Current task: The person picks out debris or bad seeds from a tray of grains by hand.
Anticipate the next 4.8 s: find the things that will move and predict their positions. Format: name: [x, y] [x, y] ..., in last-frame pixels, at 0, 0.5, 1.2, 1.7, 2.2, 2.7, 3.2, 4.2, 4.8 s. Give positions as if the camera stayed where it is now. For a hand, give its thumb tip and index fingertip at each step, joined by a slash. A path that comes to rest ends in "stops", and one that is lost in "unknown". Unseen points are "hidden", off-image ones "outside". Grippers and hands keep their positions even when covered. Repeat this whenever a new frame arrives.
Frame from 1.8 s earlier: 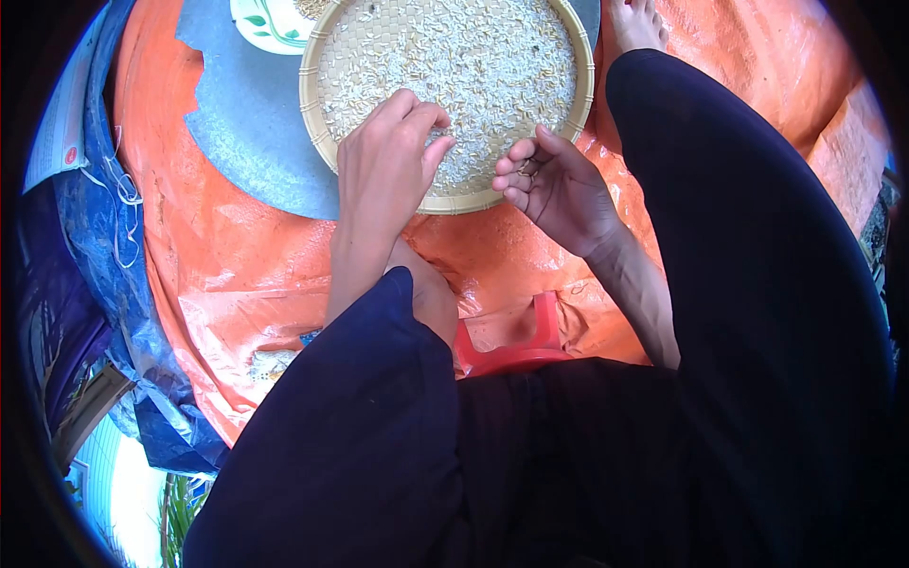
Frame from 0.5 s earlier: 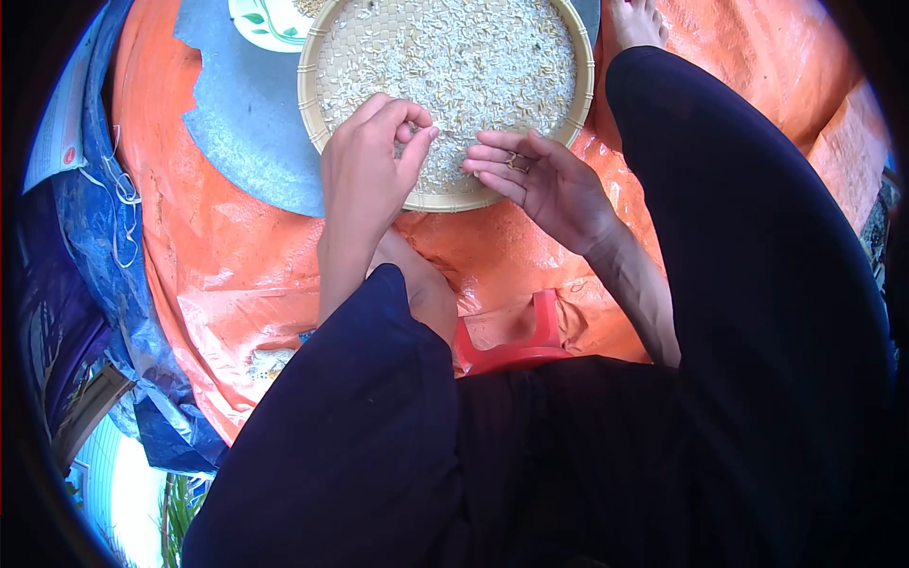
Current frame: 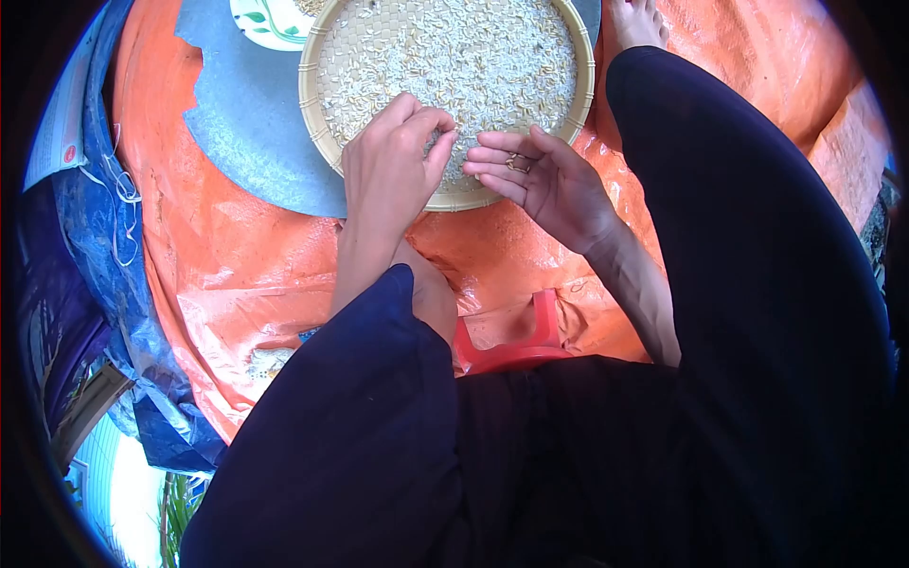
small bunch of brown grain husks: [518, 162] [520, 161] [548, 167] [567, 171] [552, 169] [572, 183] [577, 180] [568, 187] [562, 176]
left hand: [449, 137]/[446, 129] [435, 129]/[429, 124] [452, 135]/[453, 124] [457, 135]/[453, 130] [478, 136]/[477, 129] [531, 137]/[532, 125] [539, 142]/[537, 133] [532, 134]/[535, 125] [535, 174]/[526, 155]

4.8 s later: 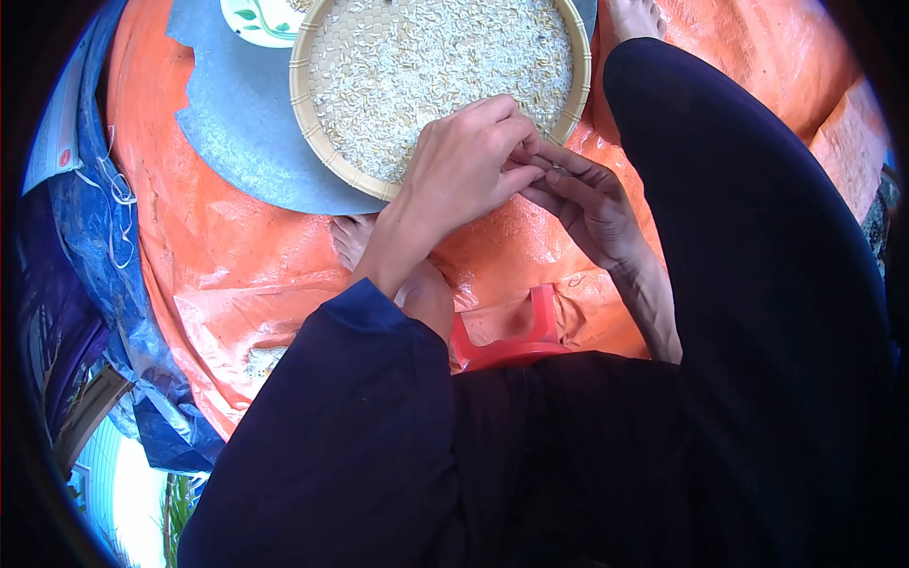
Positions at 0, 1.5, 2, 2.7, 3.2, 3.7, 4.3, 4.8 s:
small bunch of brown grain husks: [558, 170] [587, 194] [583, 192] [578, 172] stops
left hand: [531, 168]/[521, 148] [522, 137]/[524, 127] [533, 136]/[534, 128] [554, 157]/[557, 142] [538, 137]/[546, 123] [527, 135]/[531, 124] [533, 134]/[524, 116] [532, 130]/[527, 123]
right hand: [554, 170]/[527, 143] [598, 149]/[558, 183] [594, 146]/[548, 178] [597, 145]/[551, 141] stops

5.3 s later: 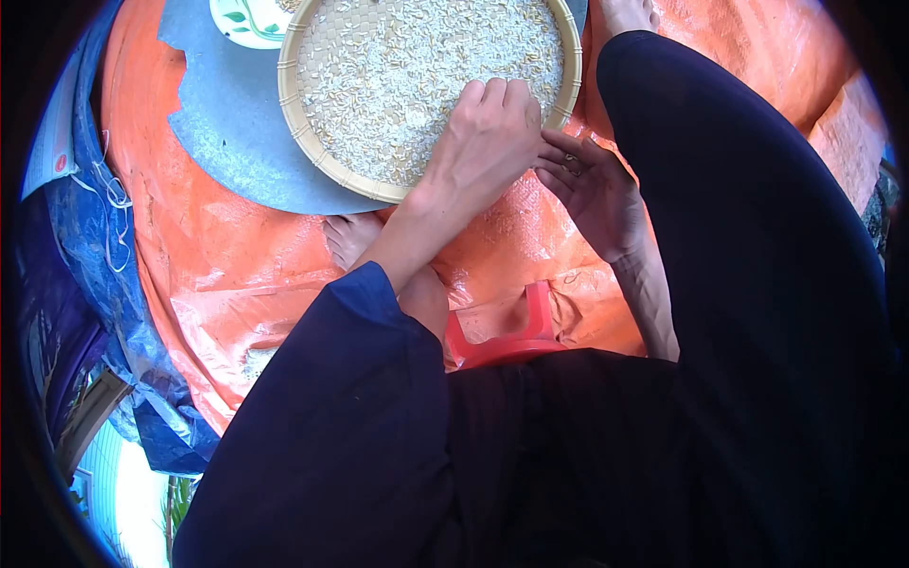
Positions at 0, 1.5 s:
small bunch of brown grain husks: [572, 162] [535, 179]
left hand: [517, 129]/[516, 117] [441, 124]/[433, 112]
right hand: [591, 137]/[543, 136] [549, 146]/[493, 165]

